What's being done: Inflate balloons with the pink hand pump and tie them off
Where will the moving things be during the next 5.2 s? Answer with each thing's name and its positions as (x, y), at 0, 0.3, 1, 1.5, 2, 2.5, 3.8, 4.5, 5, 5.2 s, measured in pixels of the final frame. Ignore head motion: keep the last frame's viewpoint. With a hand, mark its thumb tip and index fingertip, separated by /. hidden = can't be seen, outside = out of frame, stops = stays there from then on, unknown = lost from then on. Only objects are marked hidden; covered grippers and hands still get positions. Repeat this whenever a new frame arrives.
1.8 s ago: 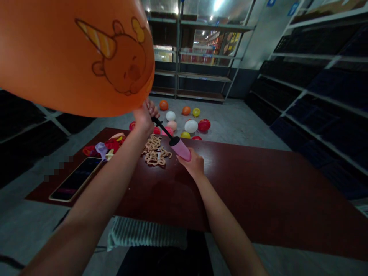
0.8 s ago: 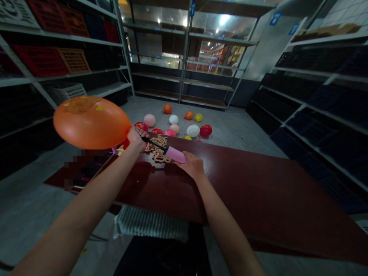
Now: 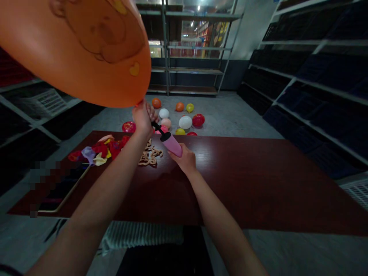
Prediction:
orange balloon with bear print: (81, 48) (75, 76) (2, 128) (11, 48) (100, 110) (64, 127) (64, 128) (53, 139) (40, 144) (44, 138)
pink hand pump: (171, 144) (168, 145) (159, 154) (165, 148) (168, 146) (159, 151) (162, 153) (164, 150) (173, 146) (170, 148)
left hand: (141, 95)/(145, 113) (144, 115)/(145, 127) (102, 128)/(102, 138) (103, 91)/(106, 108) (142, 115)/(144, 129) (125, 128)/(127, 140) (122, 125)/(132, 142) (115, 126)/(122, 142) (106, 127)/(109, 141) (109, 127)/(113, 142)
right hand: (169, 152)/(176, 147) (167, 153)/(175, 146) (163, 161)/(169, 150) (166, 156)/(173, 147) (167, 155)/(175, 147) (161, 158)/(169, 148) (165, 161)/(172, 153) (169, 154)/(175, 145) (181, 149)/(184, 141) (175, 152)/(179, 143)

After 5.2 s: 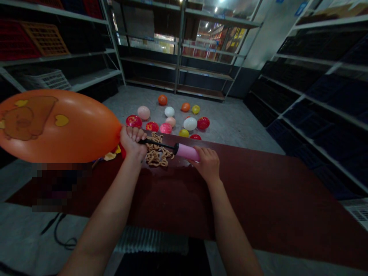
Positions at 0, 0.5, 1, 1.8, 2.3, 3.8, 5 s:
orange balloon with bear print: (60, 126) (91, 124) (64, 132) (75, 130) (65, 128) (83, 125) (80, 125)
pink hand pump: (185, 152) (176, 156) (186, 152) (184, 153) (176, 155) (177, 157) (180, 156)
left hand: (126, 122)/(129, 138) (142, 126)/(148, 142) (132, 127)/(135, 139) (136, 126)/(143, 142) (138, 125)/(143, 141) (143, 127)/(150, 143) (141, 128)/(150, 144)
right hand: (188, 157)/(193, 148) (178, 162)/(185, 153) (192, 155)/(196, 146) (188, 158)/(193, 150) (180, 159)/(187, 151) (182, 163)/(187, 158) (184, 162)/(189, 156)

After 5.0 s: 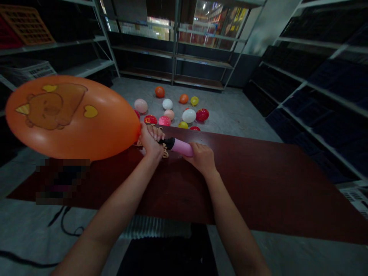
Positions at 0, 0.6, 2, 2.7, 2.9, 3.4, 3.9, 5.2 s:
orange balloon with bear print: (73, 117) (102, 96) (192, 101) (180, 99) (180, 98) (184, 95) (184, 103) (186, 102)
pink hand pump: (181, 146) (183, 153) (190, 169) stops
left hand: (139, 119)/(149, 136) (153, 118)/(158, 134) (175, 143)/(174, 145) (188, 145)/(185, 145) (187, 140)/(183, 148) (179, 139)/(178, 148) (159, 149)/(156, 149) (168, 135)/(167, 140)
right hand: (184, 153)/(190, 147) (176, 151)/(178, 146) (182, 143)/(178, 135) (187, 139)/(184, 138) (187, 139)/(183, 138) (184, 138)/(181, 140) (185, 137)/(183, 138) (187, 136)/(185, 137)

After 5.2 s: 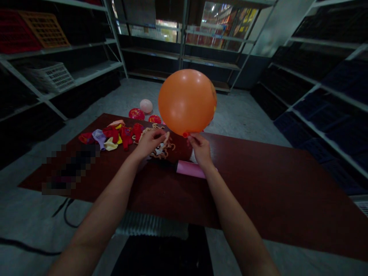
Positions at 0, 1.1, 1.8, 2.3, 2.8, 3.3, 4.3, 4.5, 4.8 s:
orange balloon with bear print: (187, 102) (189, 102) (189, 103) (188, 102) (195, 100) (191, 102) stops
beige elastic band: (166, 137) (164, 138) (160, 135) (171, 136) (172, 136) (172, 140) (169, 132) (165, 129) (195, 133)
left hand: (169, 135)/(167, 140) (165, 136)/(170, 135) (162, 137)/(162, 132) (165, 147)/(174, 134) (164, 149)/(176, 131) (171, 139)/(173, 139) (169, 132)/(170, 135) (166, 129)/(168, 131) (192, 134)/(195, 128)

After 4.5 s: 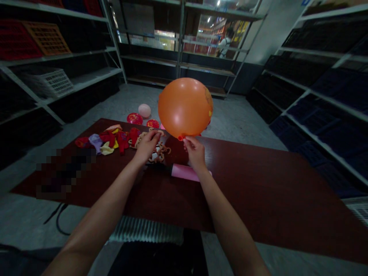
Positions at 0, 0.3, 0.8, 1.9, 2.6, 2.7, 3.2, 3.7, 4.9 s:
orange balloon with bear print: (185, 108) (186, 109) (174, 115) (179, 118) (181, 118) (186, 119) (193, 120) (189, 118) (205, 102)
beige elastic band: (160, 133) (189, 137) (182, 133) (182, 137) (181, 139) (178, 140) (181, 142) (181, 139) (187, 149)
left hand: (161, 133)/(164, 135) (185, 138)/(189, 132) (183, 146)/(184, 134) (181, 142)/(184, 142) (178, 131)/(178, 131) (177, 129)/(177, 130) (183, 134)/(182, 134) (182, 132)/(181, 132) (179, 134)/(178, 135)
right hand: (183, 140)/(182, 138) (184, 140)/(181, 141) (181, 142)/(179, 140) (188, 138)/(180, 134) (185, 140)/(185, 146) (180, 142)/(179, 148) (173, 149)/(174, 146) (173, 147)/(175, 147) (187, 138)/(186, 149)

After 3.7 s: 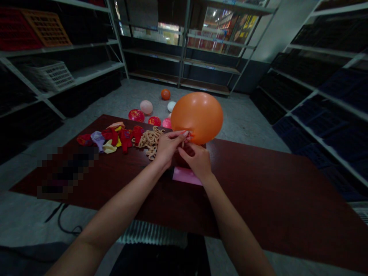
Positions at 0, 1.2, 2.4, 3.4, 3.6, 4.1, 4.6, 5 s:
orange balloon with bear print: (197, 117) (217, 101) (199, 116) (197, 116) (202, 115) (201, 117) (201, 113) (201, 112)
beige elastic band: (187, 140) (195, 151) (177, 135) (184, 142) (188, 146) (185, 140) (184, 139) (185, 134)
left hand: (190, 133)/(188, 133) (186, 134)/(186, 136) (182, 128)/(177, 133) (194, 139)/(187, 141) (194, 142)/(191, 142) (192, 138)/(191, 141) (190, 133)/(181, 134) (190, 133)/(193, 137)
right hand: (179, 148)/(181, 147) (195, 139)/(193, 150) (194, 140)/(192, 137) (196, 139)/(192, 139) (189, 143)/(187, 148) (187, 149)/(185, 148) (185, 145)/(184, 150) (192, 139)/(188, 141)

